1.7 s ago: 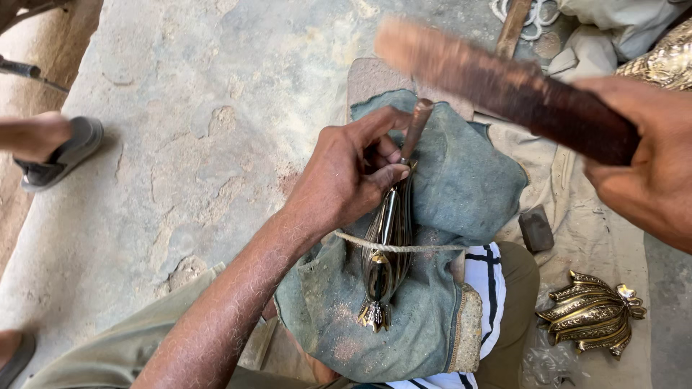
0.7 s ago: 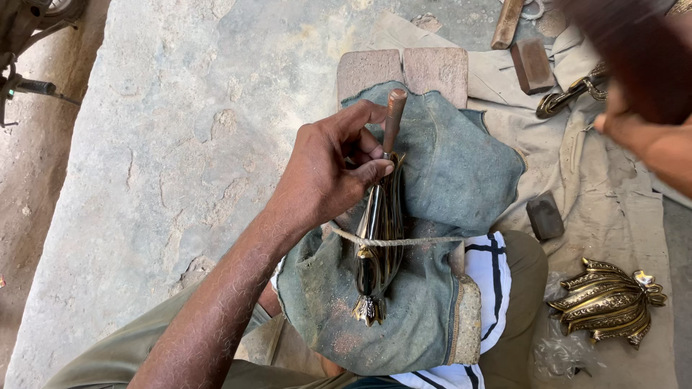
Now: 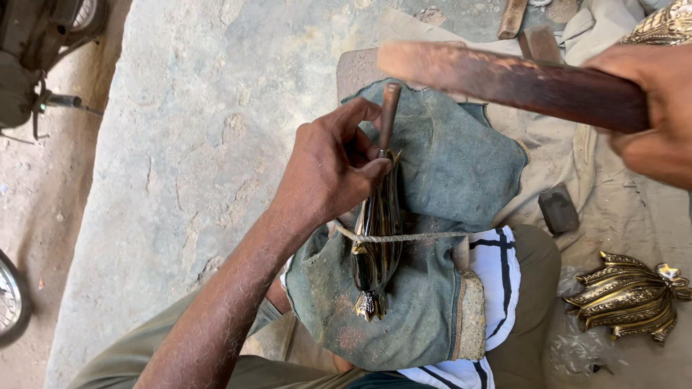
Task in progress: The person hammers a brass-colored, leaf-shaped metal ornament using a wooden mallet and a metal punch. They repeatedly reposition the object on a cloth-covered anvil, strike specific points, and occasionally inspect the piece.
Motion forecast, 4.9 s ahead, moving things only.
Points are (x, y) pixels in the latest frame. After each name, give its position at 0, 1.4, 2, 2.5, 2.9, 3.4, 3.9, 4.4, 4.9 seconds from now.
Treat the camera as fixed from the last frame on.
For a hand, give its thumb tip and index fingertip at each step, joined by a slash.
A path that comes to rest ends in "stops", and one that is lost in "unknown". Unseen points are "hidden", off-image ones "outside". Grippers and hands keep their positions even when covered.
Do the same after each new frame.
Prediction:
wooden mallet stick: (519, 84) (644, 120) (572, 220) (560, 190) (557, 257) (554, 259) outside (598, 175) (529, 207)
metal punch: (387, 119) (385, 126) (325, 171) (272, 266) (340, 210) (328, 197) (394, 204) (390, 205) (371, 219)
left hand: (381, 165)/(382, 128) (367, 168)/(376, 143) (337, 197)/(325, 178) (268, 293)/(266, 272) (365, 248)/(349, 234) (361, 224)/(348, 217) (404, 235)/(394, 185) (397, 229)/(385, 184) (390, 229)/(375, 208)
right hand: (598, 121)/(583, 77) (595, 112)/(614, 99) (515, 216)/(526, 209) (522, 226)/(533, 220) (529, 274)/(538, 261) (527, 280)/(535, 263) (602, 317)/(639, 261) (624, 269)/(655, 230) (632, 276)/(643, 244)

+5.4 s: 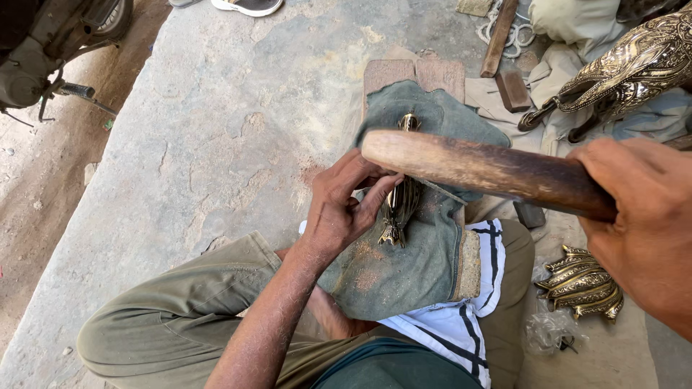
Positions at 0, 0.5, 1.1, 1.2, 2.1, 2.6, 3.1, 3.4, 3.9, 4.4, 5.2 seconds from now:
wooden mallet stick: (492, 173) (500, 152) (505, 151) (667, 142) (605, 230) (658, 127) (548, 91) (585, 57) (553, 112) (535, 123) (596, 81)
metal punch: (391, 166) (396, 164) (387, 164) (396, 162) (371, 157) (386, 156) (390, 159) (387, 158) (380, 161) (385, 163) (385, 172)
left hand: (398, 179)/(392, 157) (402, 182)/(399, 157) (399, 183)/(394, 156) (398, 183)/(397, 154) (387, 184)/(381, 159) (391, 184)/(383, 139) (389, 184)/(383, 146) (388, 186)/(383, 144) (389, 189)/(384, 146) (390, 192)/(384, 150) (390, 196)/(384, 158)
right hand: (566, 203)/(563, 170) (566, 192)/(570, 174) (571, 191)/(580, 168) (574, 183)/(589, 161) (481, 252)/(489, 243) (604, 205)/(606, 185) (618, 144)/(611, 121) (620, 130)/(615, 110) (645, 184)/(620, 142) (629, 166)/(615, 122) (657, 193)/(608, 134)

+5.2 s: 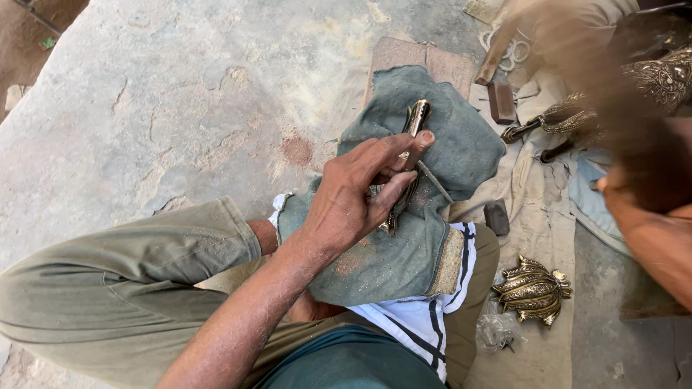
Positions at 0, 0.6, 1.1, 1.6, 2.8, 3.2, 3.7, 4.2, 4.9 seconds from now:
wooden mallet stick: (616, 108) (549, 162) (537, 149) (534, 157) (611, 123) (509, 168) (489, 178) (469, 203) (489, 223)
metal punch: (417, 151) (424, 160) (417, 149) (417, 157) (407, 166) hidden hidden hidden hidden
left hand: (415, 177)/(423, 137) (413, 179)/(425, 136) (412, 180)/(419, 131) (412, 180)/(423, 136) (400, 188)/(405, 159) (395, 188)/(396, 162) (390, 193)/(389, 174) (383, 195)/(382, 177) (387, 202)/(390, 183)
right hand: (642, 217)/(613, 158) (618, 201)/(618, 178) (618, 205)/(617, 182) (616, 214)/(614, 192) (593, 202)/(595, 187) (605, 209)/(600, 183) (597, 209)/(598, 182) (585, 216)/(587, 189) (576, 213)/(583, 194)

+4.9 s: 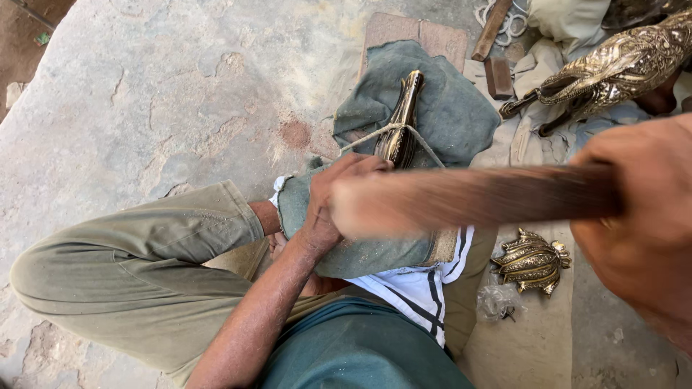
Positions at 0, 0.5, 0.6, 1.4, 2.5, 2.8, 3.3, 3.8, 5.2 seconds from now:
wooden mallet stick: (481, 198) (463, 212) (447, 180) (449, 213) (452, 198) (460, 184) (513, 238) (574, 174) (523, 3)
metal punch: hidden hidden hidden hidden hidden hidden (330, 106) (416, 50) (421, 54)
left hand: (380, 184)/(383, 165) (377, 184)/(371, 173) (370, 177)/(372, 170) (375, 189)/(377, 173) (381, 206)/(378, 182) (384, 202)/(382, 182) (352, 121)/(347, 110) (417, 81)/(416, 43) (416, 88)/(423, 45)
right hand: (567, 182)/(572, 161) (554, 174)/(562, 158) (558, 175)/(561, 164) (553, 183)/(564, 166) (542, 173)/(558, 161) (567, 163)/(575, 155) (463, 267)/(475, 256) (522, 206)/(543, 184) (543, 69)/(537, 44)

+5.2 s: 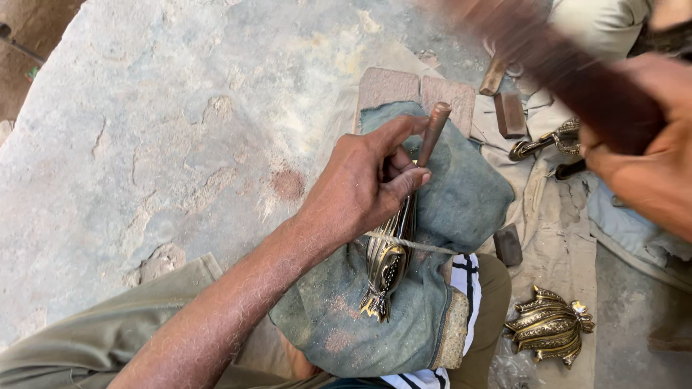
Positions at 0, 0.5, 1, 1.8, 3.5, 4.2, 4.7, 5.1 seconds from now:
wooden mallet stick: (562, 59) (573, 66) (645, 117) (446, 320) (433, 323) (438, 375) (451, 359) (531, 290)
metal punch: (431, 136) (423, 136) (423, 142) (367, 276) hidden (343, 304) (298, 220) (414, 192)
brass leaf-shaped ornament: (391, 243) (391, 243) (391, 243) (410, 247) hidden (384, 249) (382, 256) (382, 256)
left hand: (426, 176)/(434, 125) (427, 178)/(424, 131) (416, 177)/(425, 133) (395, 268)/(391, 251) unknown
right hand: (588, 141)/(581, 112) (582, 113)/(584, 82) (572, 149)/(575, 120) (423, 377)/(451, 335) (411, 384)/(440, 346) (421, 380)/(438, 336) (434, 368)/(446, 332) (510, 347)/(528, 309)

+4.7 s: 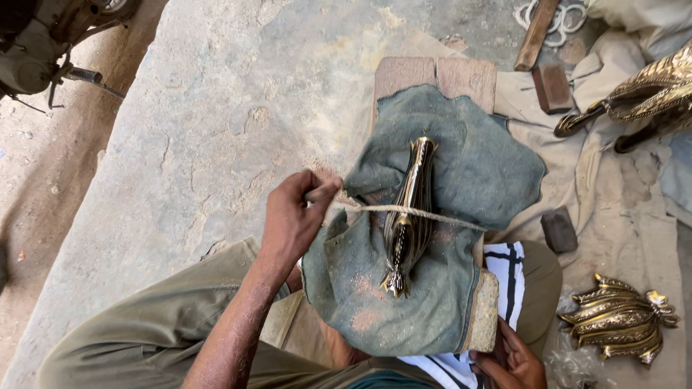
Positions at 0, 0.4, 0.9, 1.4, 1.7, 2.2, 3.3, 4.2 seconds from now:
wooden mallet stick: (500, 346) (590, 266) (661, 228) outside outside outside (570, 41) (566, 38)
metal punch: (322, 191) (423, 140) (421, 115) (404, 104) (414, 105) (415, 105) (399, 119) (419, 126)
left hand: (335, 190)/(317, 195) (404, 166)/(409, 142) (415, 158)/(416, 110) (409, 153)/(404, 102) (413, 155)/(408, 104) (408, 155)/(406, 95) (403, 168)/(394, 116) (412, 172)/(411, 126)
right hand: (480, 355)/(494, 318) (566, 330)/(588, 289) (591, 250)/(613, 217) (656, 111)/(665, 67) (681, 80)/(687, 51) (688, 73)/outside (660, 83)/(668, 65) (638, 114)/(628, 84)

